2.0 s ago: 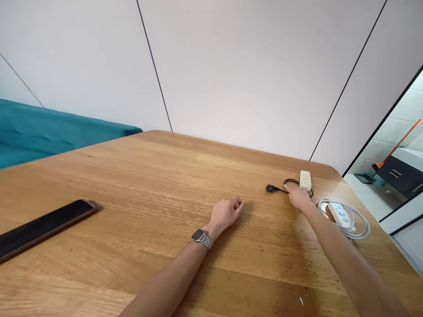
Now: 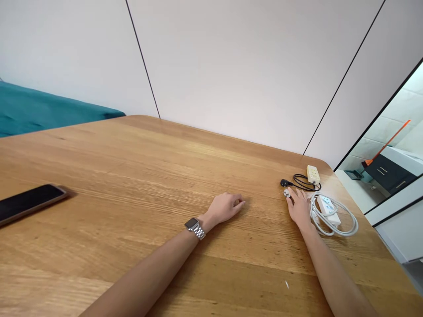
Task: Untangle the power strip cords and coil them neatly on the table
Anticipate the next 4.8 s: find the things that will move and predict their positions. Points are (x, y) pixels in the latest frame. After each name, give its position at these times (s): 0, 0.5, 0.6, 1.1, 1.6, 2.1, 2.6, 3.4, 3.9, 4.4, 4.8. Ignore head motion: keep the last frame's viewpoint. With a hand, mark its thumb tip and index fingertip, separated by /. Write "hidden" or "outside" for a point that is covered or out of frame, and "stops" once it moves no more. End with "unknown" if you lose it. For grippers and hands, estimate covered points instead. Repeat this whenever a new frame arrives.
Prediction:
right hand: (290, 198)/(289, 188) (292, 192)/(291, 189) (294, 190)/(292, 192) (292, 194)/(290, 187) (292, 192)/(291, 195) (294, 195)/(294, 189) (292, 195)/(291, 191) (289, 192)/(289, 190) (287, 192)/(291, 181) (287, 192)/(289, 182) (284, 196)/(285, 185)

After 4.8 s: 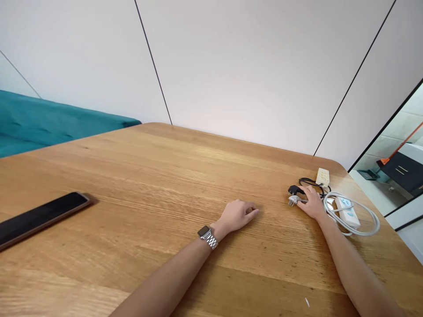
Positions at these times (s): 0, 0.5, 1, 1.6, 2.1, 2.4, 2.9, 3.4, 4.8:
right hand: (296, 199)/(296, 187) (295, 201)/(293, 185) (290, 204)/(291, 185) (289, 203)/(289, 189) (290, 207)/(284, 194) (293, 211)/(284, 191) (293, 208)/(286, 193) (291, 209)/(288, 193) (295, 202)/(287, 196)

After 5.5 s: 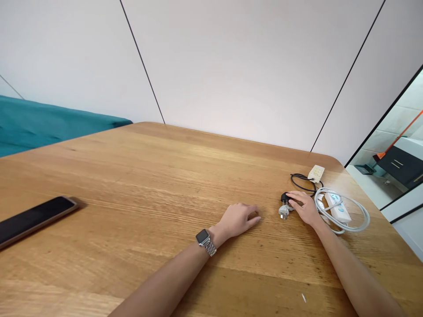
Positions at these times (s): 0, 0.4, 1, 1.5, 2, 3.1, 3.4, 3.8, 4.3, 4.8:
cream power strip with black cord: (316, 173) (315, 174) (316, 174) (315, 174) (316, 174) (298, 181) (295, 183) (283, 186) (267, 188) (264, 188)
white power strip with white cord: (338, 208) (338, 208) (338, 208) (337, 208) (337, 208) (306, 219) (311, 212) (333, 211) (356, 219) (351, 220)
left hand: (258, 217)/(256, 216) (257, 217)/(256, 216) (257, 216)/(256, 216) (257, 216)/(256, 216) (257, 216)/(257, 216) (242, 193)/(254, 202) (230, 182)/(231, 192) (193, 167)/(192, 180) (174, 167)/(169, 177) unknown
right hand: (290, 200)/(284, 196) (290, 200)/(284, 196) (292, 211)/(284, 195) (288, 208)/(283, 193) (287, 205)/(283, 191) (250, 230)/(250, 205) (268, 213)/(272, 195) (296, 204)/(299, 197) (325, 201)/(326, 196) (274, 193)/(276, 180)

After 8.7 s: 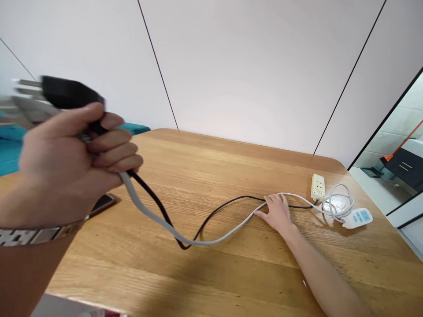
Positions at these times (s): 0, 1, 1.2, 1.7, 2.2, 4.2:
cream power strip with black cord: (318, 188) (312, 190) (311, 190) (310, 190) (300, 191) (305, 186)
white power strip with white cord: (356, 217) (361, 230) (360, 230) (356, 230) (346, 225) (342, 221)
left hand: (111, 120)/(114, 138) (285, 201)/(284, 197) (279, 175)/(282, 187) (276, 169)/(286, 176) (256, 163)/(269, 170) (264, 189)/(265, 192)
right hand: (253, 210)/(262, 197) (281, 181)/(276, 184) (276, 185)/(272, 185) (275, 182)/(275, 191) (306, 174)/(302, 180) (263, 185)/(261, 192)

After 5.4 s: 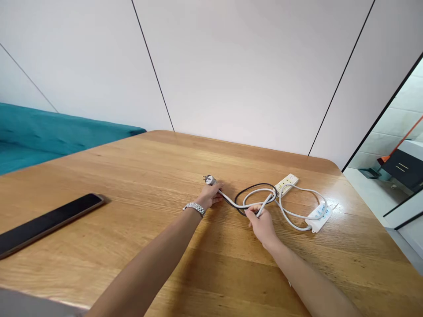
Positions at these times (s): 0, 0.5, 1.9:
cream power strip with black cord: (286, 185) (285, 186) (243, 177)
white power strip with white cord: (319, 217) (320, 217) (264, 190)
left hand: (227, 183)/(220, 186) (239, 188)/(232, 189) (265, 205)/(271, 199)
right hand: (246, 210)/(247, 214) (317, 214)/(325, 207) (285, 191)/(282, 196)

